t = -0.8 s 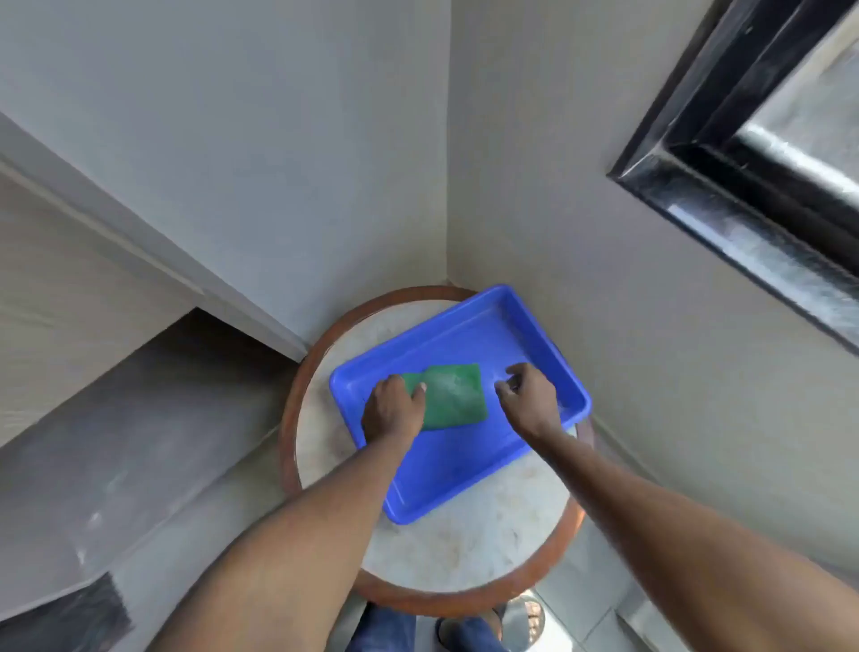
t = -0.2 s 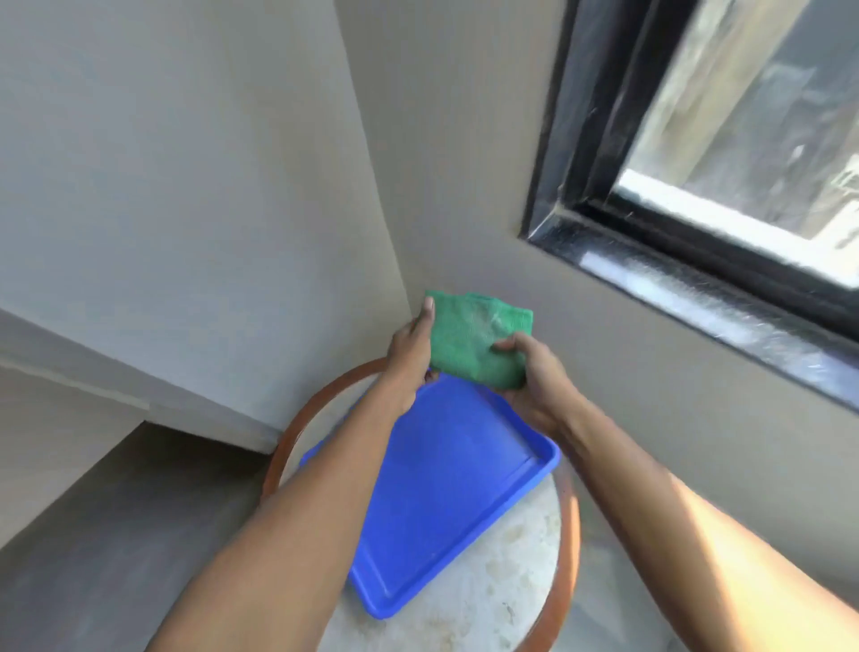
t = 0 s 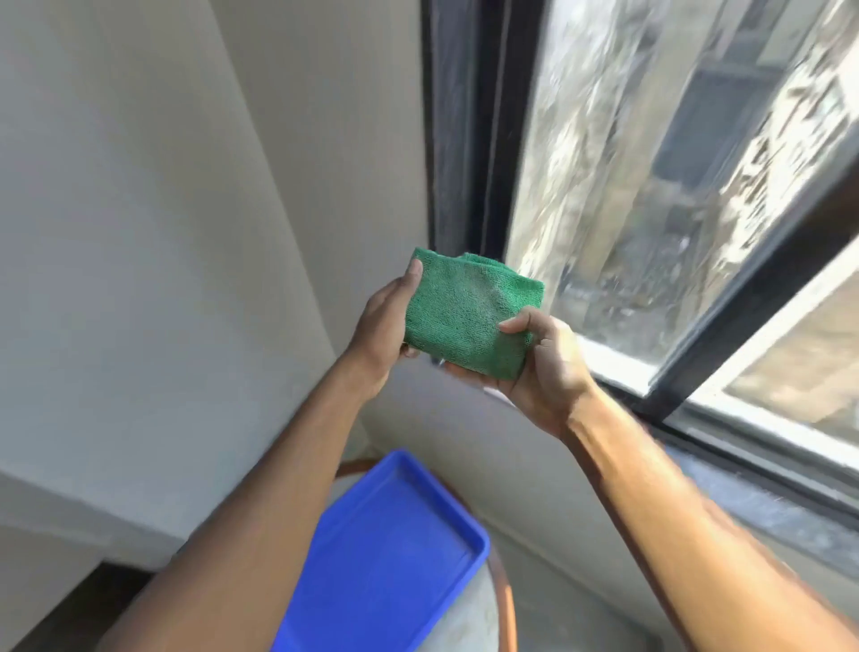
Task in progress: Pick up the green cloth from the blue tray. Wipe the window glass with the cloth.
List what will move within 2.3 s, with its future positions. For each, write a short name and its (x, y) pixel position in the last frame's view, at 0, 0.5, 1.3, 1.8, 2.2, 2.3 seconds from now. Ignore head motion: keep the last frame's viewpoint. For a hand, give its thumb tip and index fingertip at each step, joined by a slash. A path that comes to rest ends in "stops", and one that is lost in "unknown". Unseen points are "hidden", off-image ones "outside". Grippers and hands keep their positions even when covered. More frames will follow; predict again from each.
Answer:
green cloth: (471, 313) outside outside hidden hidden hidden
left hand: (420, 264)/(445, 292) outside outside outside unknown

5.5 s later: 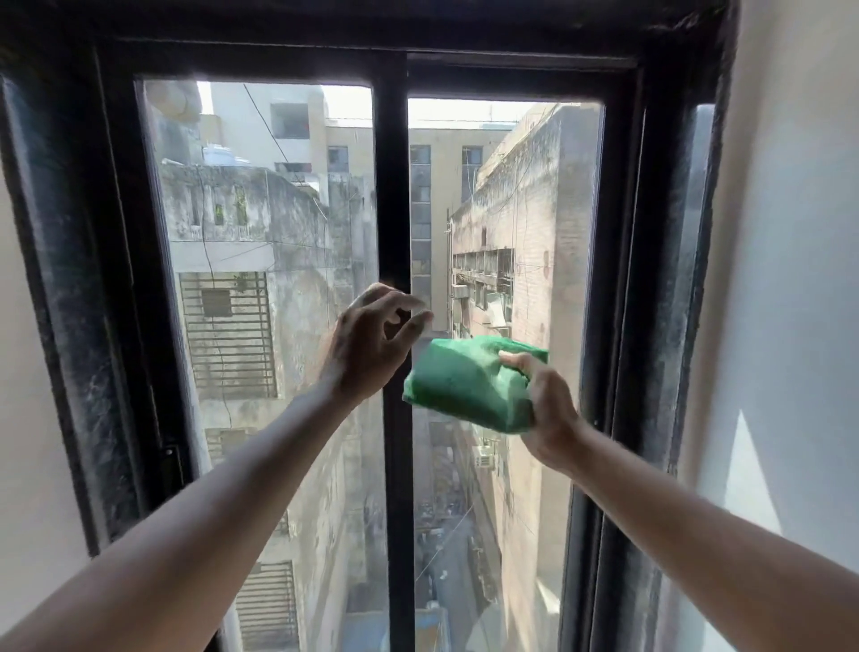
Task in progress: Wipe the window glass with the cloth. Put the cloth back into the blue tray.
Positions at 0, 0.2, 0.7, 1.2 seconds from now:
green cloth: (474, 382) (462, 348) outside outside
left hand: (429, 307)/(421, 303) (392, 312)/(414, 345) outside outside
right hand: (500, 353)/(480, 349) (477, 329)/(456, 325) (266, 618)/(252, 607) outside

